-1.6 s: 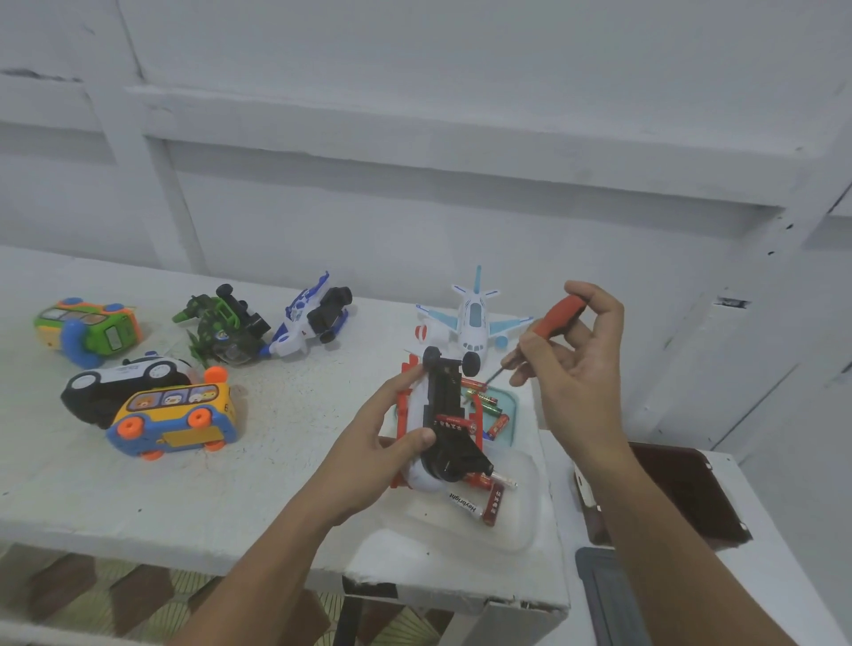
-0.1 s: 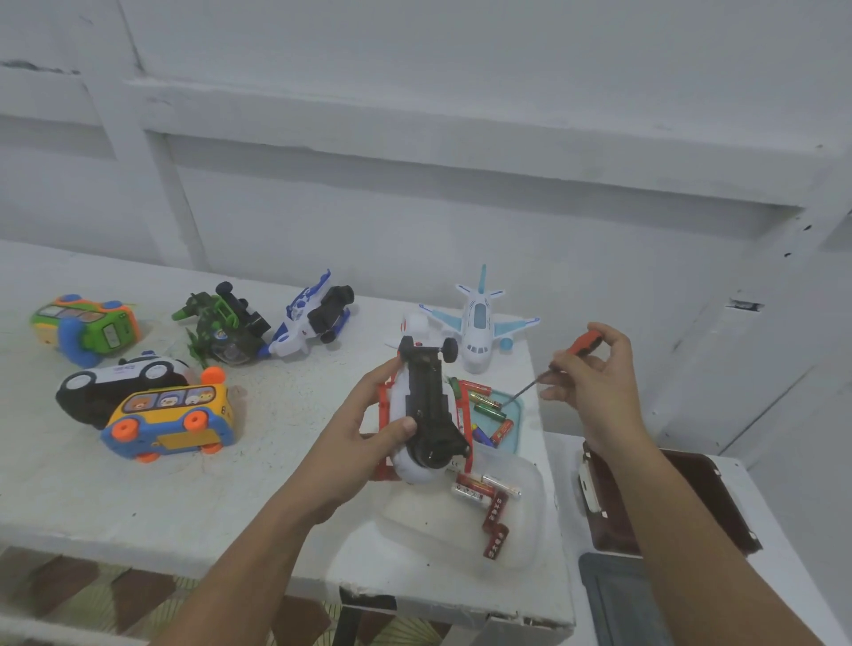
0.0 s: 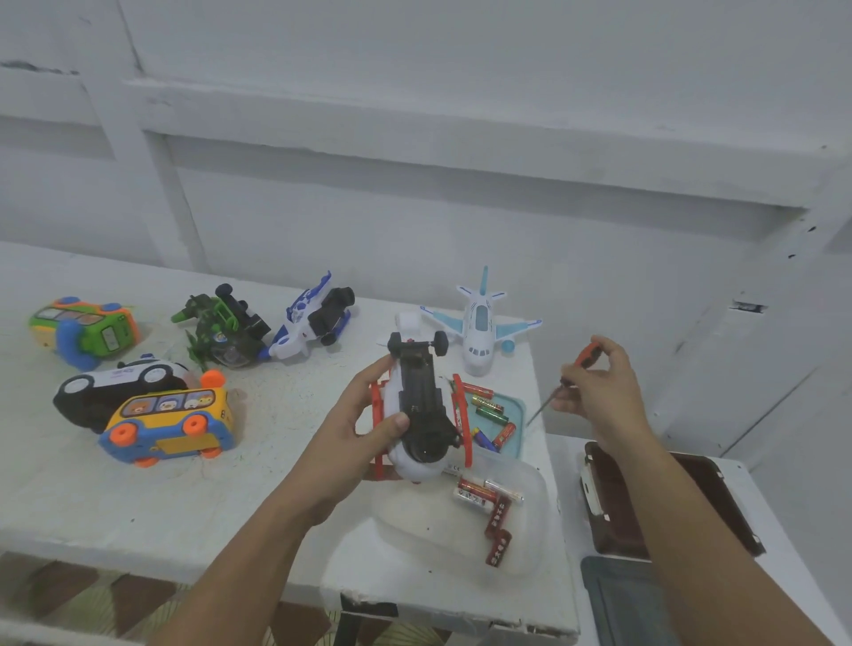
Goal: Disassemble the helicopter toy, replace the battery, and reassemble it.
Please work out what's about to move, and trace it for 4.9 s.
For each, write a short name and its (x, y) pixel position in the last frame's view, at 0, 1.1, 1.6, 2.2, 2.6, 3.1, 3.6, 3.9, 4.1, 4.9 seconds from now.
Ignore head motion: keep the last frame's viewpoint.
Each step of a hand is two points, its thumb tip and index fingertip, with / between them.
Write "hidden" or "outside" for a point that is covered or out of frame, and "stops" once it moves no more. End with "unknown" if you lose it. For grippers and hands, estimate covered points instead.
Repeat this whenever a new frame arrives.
white and red toy helicopter: (419, 413) (363, 347) (354, 349) (342, 359) (339, 359) (345, 367) (350, 370) (349, 364) stops
red-handled screwdriver: (570, 376) (474, 377) stops
dark green battery: (491, 416) (491, 416) (490, 408) (368, 344) (366, 355) (363, 368) stops
left hand: (409, 406)/(397, 351) (354, 352)/(342, 306) (348, 358)/(336, 314) (337, 366)/(327, 327) (338, 367)/(325, 327) (343, 377)/(332, 334) (345, 386)/(336, 340) (341, 380)/(334, 337) stops
right hand: (564, 372)/(586, 340) (527, 374)/(538, 376) (491, 395)/(492, 398) (361, 314)/(357, 305) (331, 322)/(339, 326) (351, 337)/(350, 327) (350, 338)/(364, 323) (354, 330)/(368, 332) (468, 366)/(481, 374) (411, 326)/(404, 320)

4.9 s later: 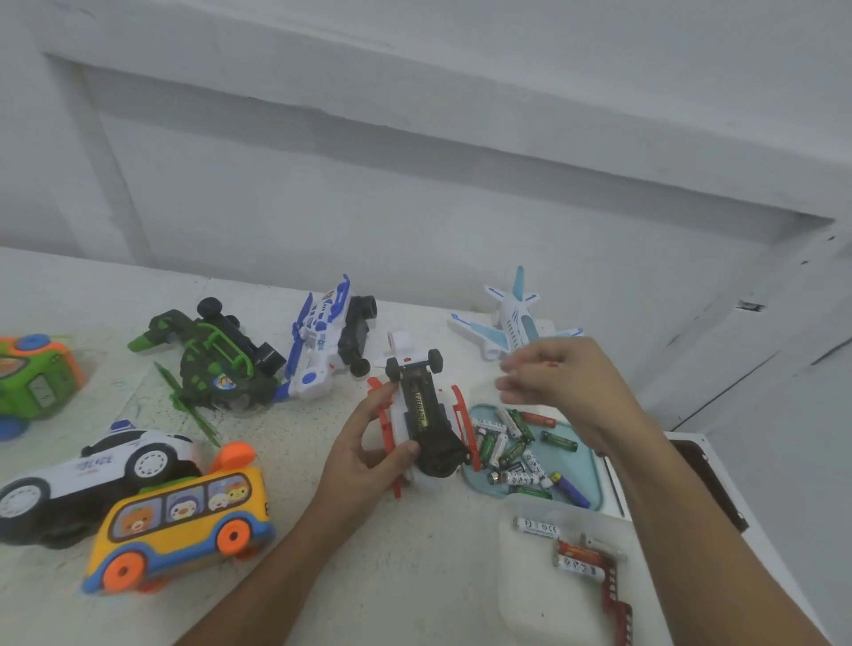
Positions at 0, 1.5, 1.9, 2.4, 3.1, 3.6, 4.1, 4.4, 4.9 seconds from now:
red-handled screwdriver: (616, 486) (616, 486) (616, 486) (616, 486) (616, 486) (616, 486) (616, 486) (616, 486) (609, 458)
red battery: (537, 420) (537, 420) (531, 417) (433, 401) (426, 399) (424, 390) hidden hidden hidden
right hand: (509, 375)/(501, 367) (542, 412)/(541, 410) (531, 411)/(537, 417) (439, 405)/(443, 404) (440, 396)/(443, 393) (436, 411)/(434, 385) (424, 392)/(418, 370) (420, 391)/(414, 370) (523, 349)/(521, 337)

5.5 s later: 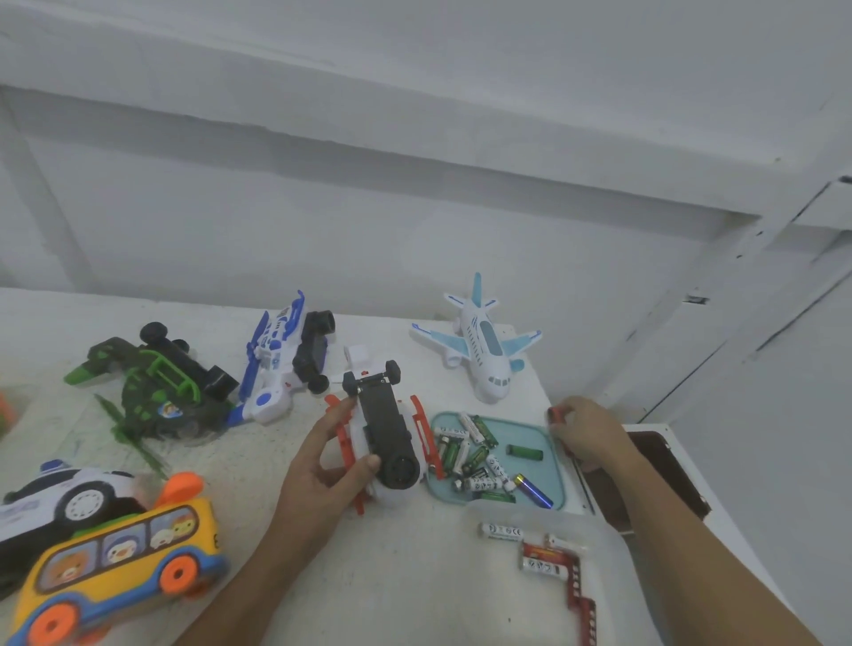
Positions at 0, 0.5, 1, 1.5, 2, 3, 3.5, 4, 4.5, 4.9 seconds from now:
red-handled screwdriver: (560, 433) (425, 347) (397, 347) (384, 348) (374, 352) (356, 333) (415, 341) (576, 411) (554, 428) (556, 428)
right hand: (553, 414)/(558, 419) (436, 346)/(460, 305) (417, 349)/(429, 311) (406, 349)/(428, 310) (421, 346)/(399, 331) (368, 317)/(394, 306) (441, 298)/(475, 349) (595, 422)/(581, 431) (555, 436)/(560, 444) (566, 430)/(564, 441)

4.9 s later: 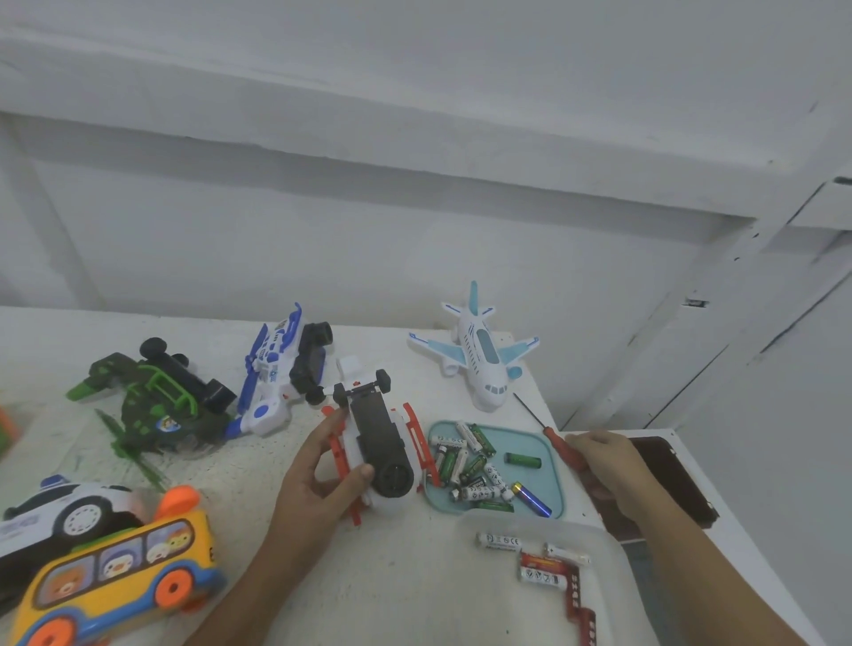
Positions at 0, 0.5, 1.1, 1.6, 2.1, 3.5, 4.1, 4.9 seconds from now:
white and red toy helicopter: (378, 440) (378, 440) (377, 438) (377, 438) (377, 437) (413, 345) (388, 368) (388, 372)
left hand: (370, 464)/(349, 408) (371, 462)/(348, 406) (367, 463)/(347, 404) (365, 466)/(346, 409) (364, 462)/(344, 407) (387, 361)/(361, 328) (383, 370)/(374, 347) (384, 368)/(373, 348)
right hand: (564, 437)/(562, 448) (554, 445)/(563, 451) (547, 449)/(545, 458) (547, 441)/(549, 449) (540, 403)/(535, 401) (437, 352)/(424, 324) (405, 374)/(388, 369) (407, 366)/(396, 355)

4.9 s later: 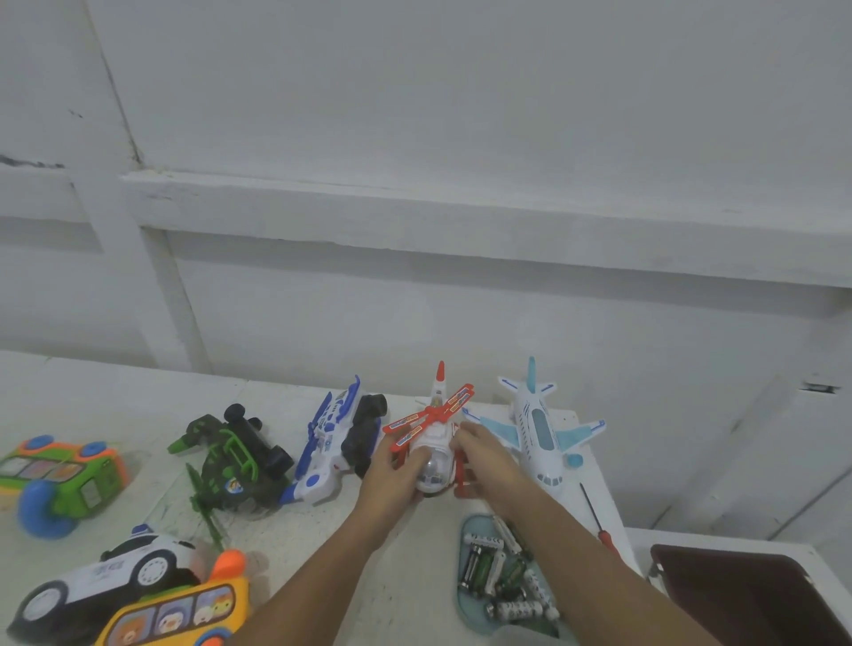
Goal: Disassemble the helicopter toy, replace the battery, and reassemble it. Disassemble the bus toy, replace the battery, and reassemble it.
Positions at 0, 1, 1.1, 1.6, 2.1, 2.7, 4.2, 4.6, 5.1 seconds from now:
white and red toy helicopter: (435, 450) (418, 454) stops
red-handled screwdriver: (602, 531) (602, 531) (602, 531) (602, 531) (602, 531) (602, 531) (426, 576) (422, 577) (419, 578)
yellow and blue toy bus: (173, 614) (183, 640) (173, 639) (219, 636) (368, 614) (380, 605) (368, 624) stops
left hand: (428, 448)/(420, 426) outside/(156, 616) outside/(125, 616) outside/(171, 632) (362, 628)/(352, 590) (377, 632)/(357, 521) (357, 641)/(354, 550) (360, 632)/(354, 541) (361, 633)/(353, 540)
right hand: (452, 447)/(443, 433) (227, 595)/(233, 573) (213, 611)/(229, 559) (260, 586)/(273, 542) (365, 559)/(370, 546) (444, 505)/(445, 507) (417, 579)/(403, 563) (410, 578)/(392, 565) (401, 586)/(385, 570)

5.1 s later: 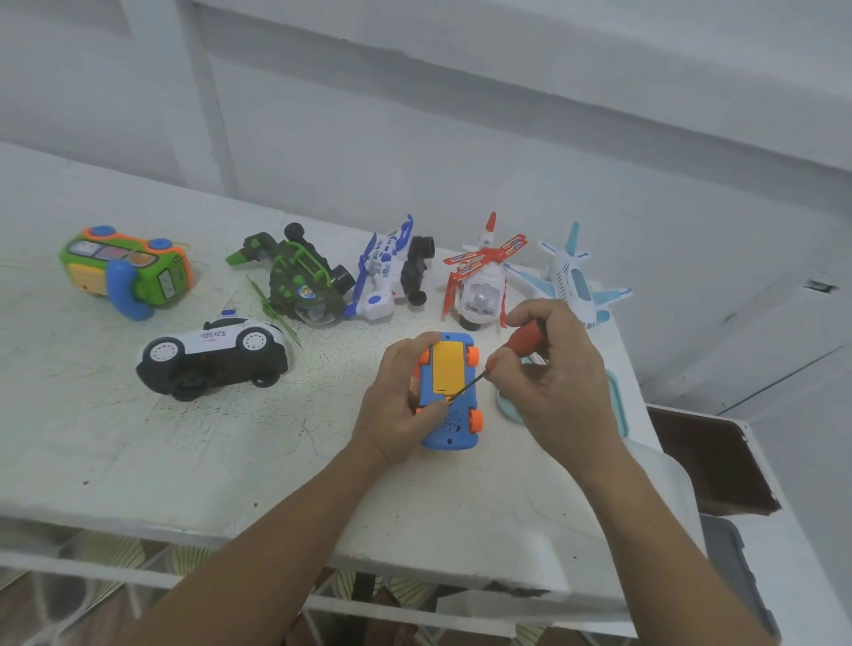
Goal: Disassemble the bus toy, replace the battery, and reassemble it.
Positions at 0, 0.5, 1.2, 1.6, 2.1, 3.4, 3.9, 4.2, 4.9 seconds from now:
red-handled screwdriver: (506, 354) (496, 316) (499, 324) (501, 314) (500, 315) (501, 314) (514, 310) (553, 307) (511, 365)
yellow and blue toy bus: (449, 390) (455, 374) (464, 377) (465, 375) (464, 374) (464, 373) (461, 370) (457, 358) (442, 337)
left hand: (443, 397)/(441, 328) (455, 378)/(460, 323) (463, 377)/(467, 318) (460, 377)/(466, 318) (461, 373)/(465, 317) (459, 371)/(464, 319) (457, 366)/(457, 317) (451, 351)/(446, 302) (426, 322)/(419, 281)
right hand: (499, 353)/(506, 325) (500, 306)/(483, 258) (481, 302)/(477, 264) (485, 291)/(486, 259) (498, 285)/(489, 243) (496, 283)/(479, 258) (492, 316)/(517, 242) (515, 316)/(603, 244) (483, 358)/(540, 361)

